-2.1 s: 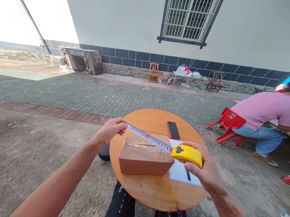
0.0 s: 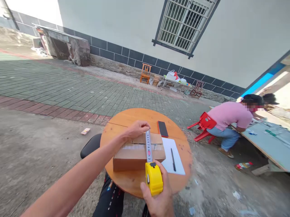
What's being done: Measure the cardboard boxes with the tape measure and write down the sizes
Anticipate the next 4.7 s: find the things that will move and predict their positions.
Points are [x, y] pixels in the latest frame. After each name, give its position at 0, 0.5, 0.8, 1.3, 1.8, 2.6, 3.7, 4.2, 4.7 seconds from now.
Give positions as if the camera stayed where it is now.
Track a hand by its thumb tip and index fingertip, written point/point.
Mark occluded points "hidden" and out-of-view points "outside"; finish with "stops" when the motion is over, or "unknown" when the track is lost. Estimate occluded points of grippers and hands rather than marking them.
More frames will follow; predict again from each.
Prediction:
yellow tape measure: [154, 178] [154, 186] [154, 191] [148, 145] [143, 151] [141, 149] [140, 164] [148, 169] [158, 159]

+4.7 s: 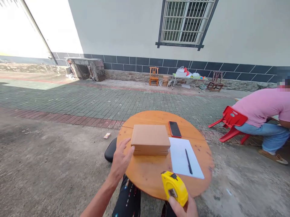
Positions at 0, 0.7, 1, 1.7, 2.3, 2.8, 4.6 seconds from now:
yellow tape measure: [169, 160] [178, 149] [179, 158] [181, 166] [181, 153] [156, 136] [141, 130]
brown cardboard box: [150, 139] [151, 141] [149, 146] [148, 153] [148, 143] [144, 138] [144, 138]
left hand: [133, 147]/[131, 140] [137, 142]/[138, 137] [135, 151]/[132, 142] [131, 156]/[127, 147] [134, 143]/[130, 137] [127, 153]/[125, 147] [129, 149]/[122, 142]

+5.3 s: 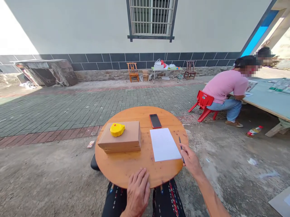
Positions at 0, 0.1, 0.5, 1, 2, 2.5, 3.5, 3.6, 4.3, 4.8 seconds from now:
black pen: [182, 151] [187, 156] [209, 177] [204, 173] [169, 146] stops
left hand: [146, 182]/[150, 175] [146, 182]/[150, 175] [149, 181]/[153, 176] [169, 172]/[170, 162] [161, 165]/[164, 165] [161, 164]/[164, 162] [161, 164]/[164, 162] [161, 165]/[164, 162] [161, 162]/[163, 160] [161, 161]/[163, 160]
right hand: [180, 150]/[177, 144] [187, 155]/[182, 152] [204, 177]/[205, 172] [195, 165]/[191, 163] [164, 148]/[163, 150] stops

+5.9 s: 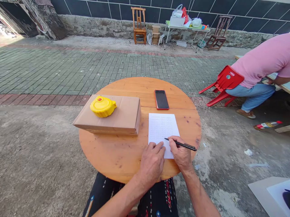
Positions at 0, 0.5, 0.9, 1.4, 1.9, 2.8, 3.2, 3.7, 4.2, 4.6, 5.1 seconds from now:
black pen: [181, 144] [180, 144] [181, 144] [181, 144] [182, 144] [185, 145] [183, 145] [183, 144] [185, 145] [188, 143] [181, 142]
right hand: [171, 139]/[168, 140] [170, 139]/[167, 141] [170, 139]/[168, 141] [171, 139]/[168, 141] [171, 139]/[169, 140] [175, 139]/[172, 140] [173, 138]/[170, 140] [173, 138]/[170, 141] [174, 139]/[172, 140] [180, 135]/[178, 131] [180, 138]/[177, 128]

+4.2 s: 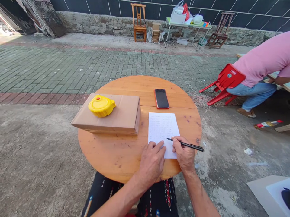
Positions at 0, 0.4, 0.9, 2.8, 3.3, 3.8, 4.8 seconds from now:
yellow tape measure: [101, 105] [101, 105] [101, 105] [101, 105] [101, 105] [101, 105] [157, 127]
brown cardboard box: [108, 115] [108, 115] [108, 115] [108, 115] [108, 115] [108, 115] [113, 138]
black pen: [186, 145] [188, 143] [182, 142] [174, 138] stops
left hand: [161, 153]/[166, 150] [161, 153]/[166, 152] [160, 153]/[165, 155] [110, 199]/[119, 187] [123, 184]/[129, 182] [87, 186]/[89, 191] [82, 150]/[89, 132]
right hand: [174, 138]/[172, 140] [180, 135]/[178, 131] [180, 138]/[177, 128] unknown

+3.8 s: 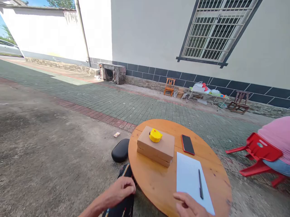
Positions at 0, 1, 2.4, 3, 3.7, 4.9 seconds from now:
yellow tape measure: [155, 136] [195, 158] outside [194, 151] [201, 158] [189, 182]
brown cardboard box: [155, 146] [160, 158] [160, 161] stops
left hand: [134, 189]/[133, 196] [141, 159]/[141, 149] [165, 198]/[155, 203] [148, 136]/[143, 138] [151, 139]/[145, 140] [168, 133]/[165, 135]
right hand: [174, 188]/[173, 179] [193, 160]/[190, 154] outside/[179, 206] [193, 149]/[193, 149] [200, 156]/[198, 155] [180, 183]/[189, 171]

